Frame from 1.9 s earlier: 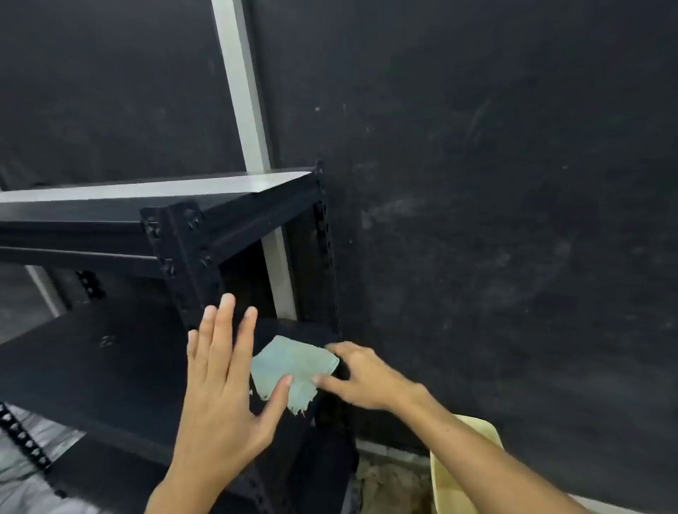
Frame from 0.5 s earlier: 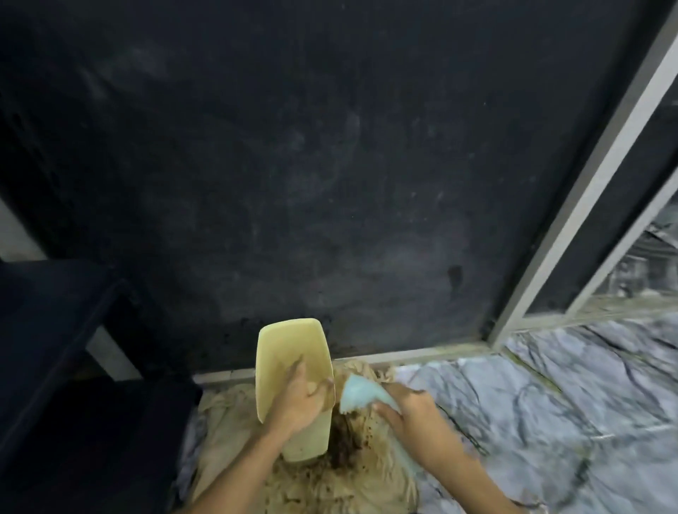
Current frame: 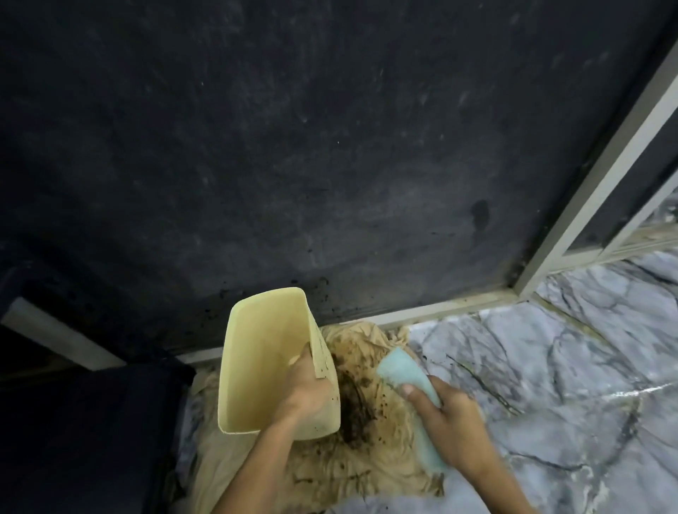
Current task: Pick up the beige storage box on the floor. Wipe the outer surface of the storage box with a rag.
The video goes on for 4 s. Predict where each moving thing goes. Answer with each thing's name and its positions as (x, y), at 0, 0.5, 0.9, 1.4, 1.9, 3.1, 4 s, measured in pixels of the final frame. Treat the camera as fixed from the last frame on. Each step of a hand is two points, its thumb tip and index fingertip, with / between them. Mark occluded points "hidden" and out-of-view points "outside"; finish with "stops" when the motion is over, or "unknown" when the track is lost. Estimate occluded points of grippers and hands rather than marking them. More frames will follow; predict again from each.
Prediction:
light blue rag: (411, 389) (307, 377) (296, 355) (288, 346) (291, 395) (291, 357) (306, 377)
beige plastic storage box: (278, 366) (281, 364) (283, 363) (290, 360) (282, 368) (286, 356) (291, 368)
left hand: (317, 386)/(318, 350) (285, 427)/(304, 379) (284, 421)/(291, 373) (287, 420)/(306, 377) (263, 428)/(276, 399) (288, 369)/(295, 367) (284, 389)/(297, 385)
right hand: (405, 388)/(412, 401) (312, 377)/(309, 357) (295, 362)/(294, 333) (283, 355)/(277, 328) (264, 420)/(297, 366) (288, 371)/(289, 332) (305, 385)/(290, 343)

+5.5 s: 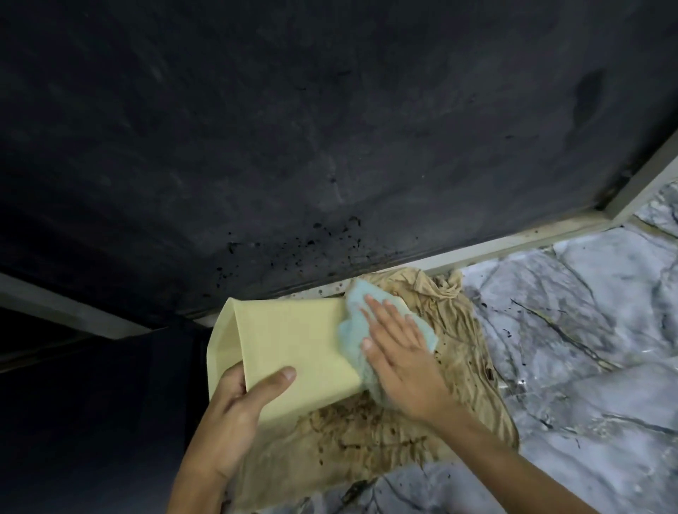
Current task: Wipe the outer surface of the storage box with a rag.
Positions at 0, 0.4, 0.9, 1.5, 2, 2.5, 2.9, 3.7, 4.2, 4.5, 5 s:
light blue rag: (379, 331) (309, 325) (394, 333) (400, 338) (322, 359) (388, 351) (304, 343) (369, 352) (324, 369) (400, 354) (376, 344)
beige plastic storage box: (302, 358) (309, 359) (304, 363) (303, 383) (327, 398) (330, 393) (334, 392) (324, 386) (329, 381) (322, 384) (322, 386)
left hand: (299, 376)/(300, 358) (304, 376)/(312, 357) (310, 330)/(317, 341) (251, 313)/(232, 323) (308, 393)/(310, 370) (294, 390)/(304, 380) (307, 394)/(314, 380) (319, 399)/(322, 385) (314, 395)/(324, 386) (316, 411)/(323, 389) (317, 403)/(320, 391)
right hand: (370, 341)/(362, 306) (299, 330)/(280, 296) (398, 319)/(395, 292) (402, 325)/(398, 328) (305, 369)/(287, 334) (355, 333)/(355, 311) (277, 327)/(263, 299) (349, 344)/(339, 314) (320, 372)/(303, 334) (393, 344)/(393, 334) (354, 332)/(347, 330)

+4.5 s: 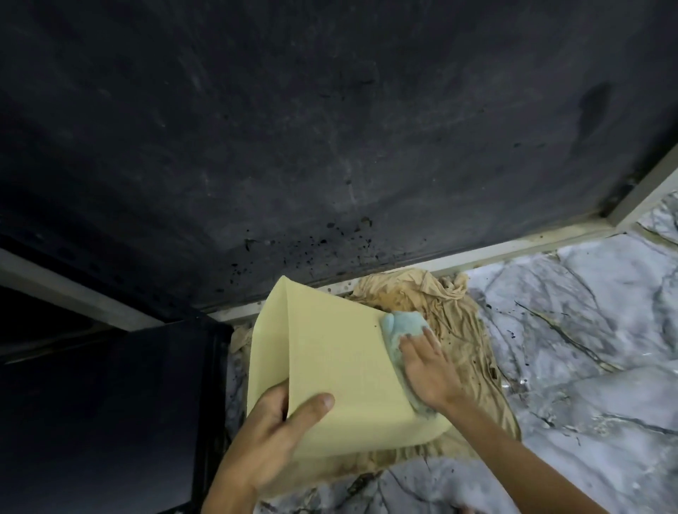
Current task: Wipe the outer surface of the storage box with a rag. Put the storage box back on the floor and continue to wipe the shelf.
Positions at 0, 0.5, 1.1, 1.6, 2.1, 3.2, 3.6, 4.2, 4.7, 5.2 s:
light blue rag: (408, 350) (385, 340) (421, 371) (439, 352) (456, 321) (380, 329) (433, 338) (431, 337) (480, 346) (470, 307)
beige plastic storage box: (337, 373) (337, 375) (350, 376) (348, 361) (357, 364) (363, 362) (357, 356) (353, 358) (361, 338) (344, 324)
left hand: (332, 397)/(337, 379) (332, 391)/(334, 381) (321, 351)/(335, 358) (319, 302)/(333, 324) (313, 342)/(318, 346) (318, 346)/(326, 350) (323, 349)/(336, 349) (303, 341)/(313, 353) (355, 318)/(334, 330) (342, 384)/(345, 349)
right hand: (402, 340)/(401, 332) (364, 327)/(357, 326) (418, 364)/(418, 337) (447, 348)/(437, 354) (462, 334)/(466, 359) (348, 316)/(343, 289) (432, 320)/(422, 292) (437, 331)/(425, 301) (496, 348)/(497, 368) (491, 321)/(471, 279)

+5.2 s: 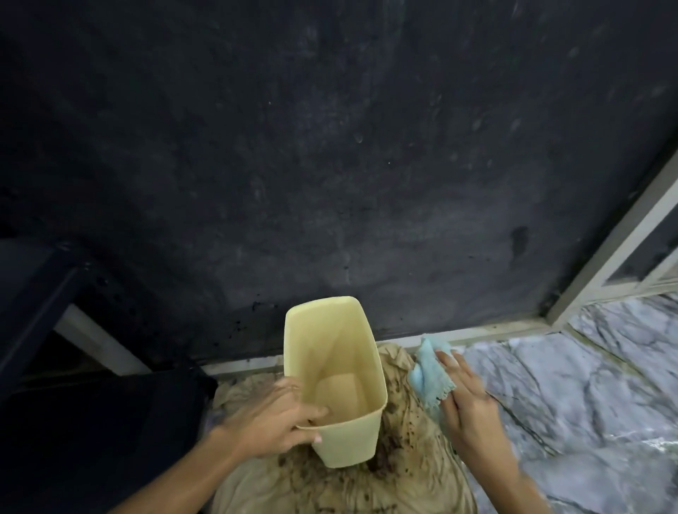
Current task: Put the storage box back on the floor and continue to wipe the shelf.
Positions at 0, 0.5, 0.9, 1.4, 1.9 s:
light blue rag: (432, 377) (387, 334) (119, 312) outside outside
beige plastic storage box: (335, 382) (275, 397) stops
left hand: (328, 434)/(331, 406) outside/(71, 356) unknown
right hand: (446, 389)/(434, 355) (402, 339)/(384, 298) (132, 317)/(126, 275) outside outside

